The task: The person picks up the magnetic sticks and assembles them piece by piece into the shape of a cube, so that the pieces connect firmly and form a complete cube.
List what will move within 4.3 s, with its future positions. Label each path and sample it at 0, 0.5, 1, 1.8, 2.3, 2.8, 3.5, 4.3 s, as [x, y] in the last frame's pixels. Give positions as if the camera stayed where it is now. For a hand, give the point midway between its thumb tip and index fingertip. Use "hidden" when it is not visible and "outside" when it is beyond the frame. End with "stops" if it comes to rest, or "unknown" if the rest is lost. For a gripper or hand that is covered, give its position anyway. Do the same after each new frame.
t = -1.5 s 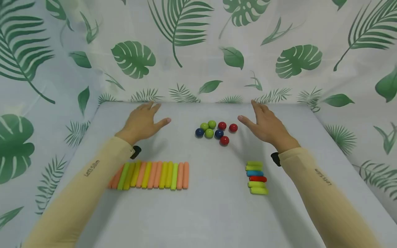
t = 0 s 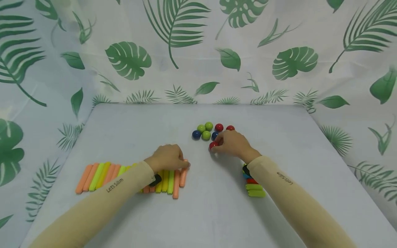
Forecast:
long orange magnetic stick: [184, 174] [187, 167] [188, 165] [180, 154] [182, 158] [186, 167] stops
red magnetic ball: [213, 146] [195, 144] [188, 146] [180, 139] [180, 141] [186, 148] stops
long orange magnetic stick: [176, 185] [176, 185] [176, 185] [178, 184] [198, 180] [206, 150] [199, 148] [199, 148]
dark blue magnetic ball: [215, 136] [215, 136] [215, 136] [215, 136] [215, 136] [215, 136] [216, 135] [221, 147]
left hand: [191, 165] [196, 160] [196, 155] [187, 141] [188, 142] [194, 149] [197, 149] [197, 152]
right hand: [220, 147] [204, 144] [196, 147] [186, 181] [207, 179] [216, 152] [222, 138] [225, 149]

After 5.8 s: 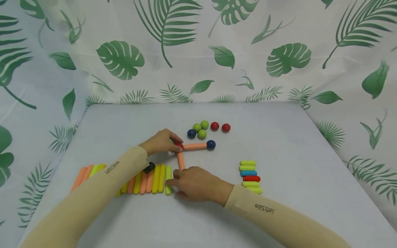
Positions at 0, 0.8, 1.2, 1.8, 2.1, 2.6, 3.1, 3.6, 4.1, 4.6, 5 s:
long lime magnetic stick: [168, 180] [194, 189] [215, 168] [213, 160] stops
green magnetic ball: [202, 134] [202, 134] [202, 134] [202, 134] [202, 134] [202, 134] [201, 132] [191, 179] [184, 185] [178, 184] [178, 184]
red magnetic ball: [226, 127] [226, 127] [226, 127] [226, 127] [226, 127] [226, 127] [226, 127] [226, 127] [226, 127] [225, 128] [227, 136]
right hand: [179, 190] [205, 189] [224, 173] [223, 157] [212, 134] [208, 133] [206, 133] [198, 177] [193, 181] [232, 127] [233, 136]

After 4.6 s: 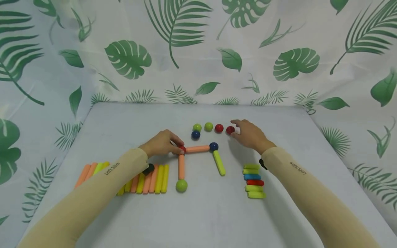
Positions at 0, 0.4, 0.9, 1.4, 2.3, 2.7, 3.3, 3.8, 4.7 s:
red magnetic ball: [230, 130] [231, 139] [226, 179] [225, 181] [224, 180] [222, 183] [218, 182] stops
long yellow magnetic stick: [165, 179] [165, 179] [165, 179] [165, 179] [165, 179] [165, 179] [165, 179] [165, 180] [174, 227]
right hand: [237, 129] [237, 139] [232, 179] [230, 180] [230, 173] [228, 183] [180, 192] [175, 204] [186, 221]

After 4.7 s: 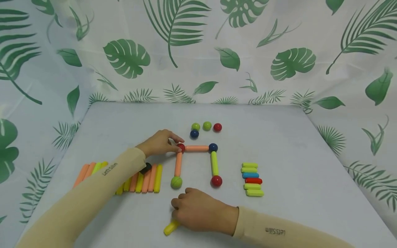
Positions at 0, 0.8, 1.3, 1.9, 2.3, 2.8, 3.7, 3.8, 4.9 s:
long yellow magnetic stick: [173, 226] [194, 184] [198, 183] stops
short lime magnetic stick: [249, 165] [249, 165] [249, 165] [249, 165] [249, 165] [249, 165] [249, 165] [246, 163] [213, 148]
left hand: [190, 146] [189, 182] [195, 183] [194, 181] [189, 184] [192, 172] [183, 160] [183, 160] [191, 147]
right hand: [186, 220] [204, 184] [219, 179] [224, 183] [223, 182] [223, 184] [220, 184] [230, 173] [220, 150]

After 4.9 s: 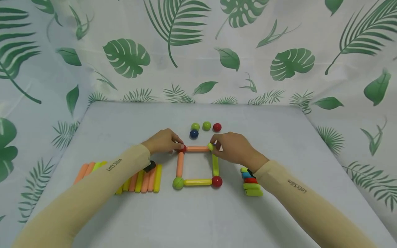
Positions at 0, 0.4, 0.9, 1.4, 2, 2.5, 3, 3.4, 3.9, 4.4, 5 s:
short lime magnetic stick: [213, 147] [192, 153] [189, 156] stops
long yellow magnetic stick: [158, 178] [158, 178] [158, 178] [157, 177] [158, 207] [170, 184] [201, 165] [202, 166] [205, 164] [208, 157] [205, 161]
left hand: [190, 147] [190, 147] [190, 147] [190, 147] [190, 146] [190, 146] [189, 146] [190, 146] [199, 153] [199, 159] [198, 158]
right hand: [220, 150] [200, 153] [196, 154] [173, 181] [168, 205] [176, 186] [209, 167] [210, 169] [209, 161] [213, 154] [215, 162]

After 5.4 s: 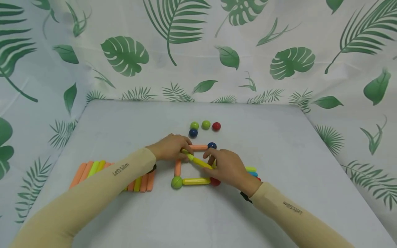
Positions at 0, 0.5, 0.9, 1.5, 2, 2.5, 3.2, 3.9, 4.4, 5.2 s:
long orange magnetic stick: [151, 180] [151, 180] [151, 180] [151, 180] [151, 180] [151, 178] [161, 198] [184, 167] [182, 171] [182, 173]
left hand: [198, 157] [198, 159] [200, 160] [190, 147] [191, 145] [188, 145] [188, 146] [187, 141] [193, 170] [193, 171]
right hand: [211, 165] [207, 168] [216, 165] [224, 184] [223, 186] [166, 201] [172, 200] [189, 170] [188, 175] [224, 128]

